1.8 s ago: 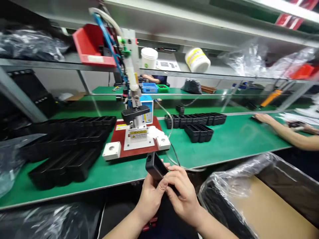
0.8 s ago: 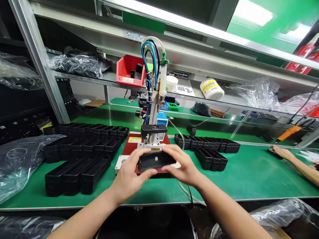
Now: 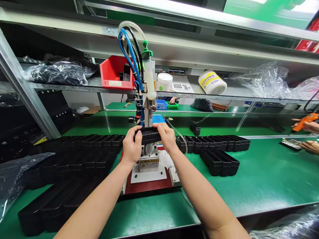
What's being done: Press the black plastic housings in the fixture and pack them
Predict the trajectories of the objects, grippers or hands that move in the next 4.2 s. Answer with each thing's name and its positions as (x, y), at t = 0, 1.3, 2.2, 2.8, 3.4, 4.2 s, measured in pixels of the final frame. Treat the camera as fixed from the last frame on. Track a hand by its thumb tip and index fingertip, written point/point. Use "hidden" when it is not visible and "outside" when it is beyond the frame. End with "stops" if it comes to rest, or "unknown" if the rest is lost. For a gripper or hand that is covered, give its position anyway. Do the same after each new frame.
black plastic housing shell: (150, 133) (151, 129) (157, 150) (164, 210) (173, 220) (182, 211)
black plastic housing base: (150, 137) (151, 135) (156, 155) (162, 216) (170, 222) (181, 212)
left hand: (139, 131)/(142, 127) (138, 128)/(141, 125) (148, 153)/(150, 142) (153, 228)/(164, 208) (161, 234)/(166, 212) (191, 217)/(186, 204)
right hand: (159, 125)/(152, 128) (163, 125)/(157, 124) (175, 135)/(168, 137) (170, 206)/(166, 185) (178, 228)/(175, 215) outside/(198, 217)

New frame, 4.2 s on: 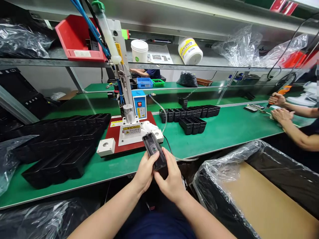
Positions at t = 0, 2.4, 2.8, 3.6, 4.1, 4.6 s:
black plastic housing shell: (155, 151) hidden hidden hidden (174, 128) (174, 128)
black plastic housing base: (156, 153) hidden hidden hidden (175, 130) (175, 130)
black housing with ribbed face: hidden hidden outside outside (97, 185) (121, 179)
left hand: (159, 151)/(159, 148) (126, 203)/(129, 202) outside outside (108, 196)/(109, 172) (95, 180)/(104, 168)

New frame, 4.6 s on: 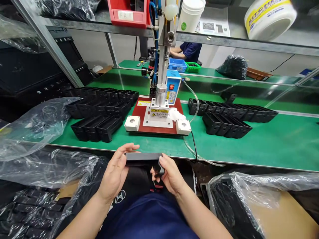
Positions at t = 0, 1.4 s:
black housing with ribbed face: (145, 159) (153, 164)
left hand: (123, 153)/(131, 144) (139, 158)/(146, 158)

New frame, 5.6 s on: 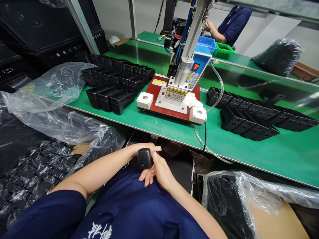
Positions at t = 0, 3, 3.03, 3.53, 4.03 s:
black housing with ribbed face: (145, 158) (147, 155) (145, 154) (151, 132) (164, 122)
right hand: (154, 151)/(142, 157) (167, 148)/(154, 146) (168, 148)/(155, 145) (169, 143)/(159, 138) (182, 126)/(181, 115)

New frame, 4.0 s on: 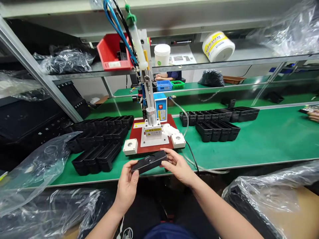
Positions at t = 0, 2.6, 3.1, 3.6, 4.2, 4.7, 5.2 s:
black housing with ribbed face: (149, 162) (154, 110) (154, 110) (154, 110) (154, 110) (156, 110) (152, 110)
left hand: (137, 166)/(135, 157) (44, 168)/(43, 170) unknown

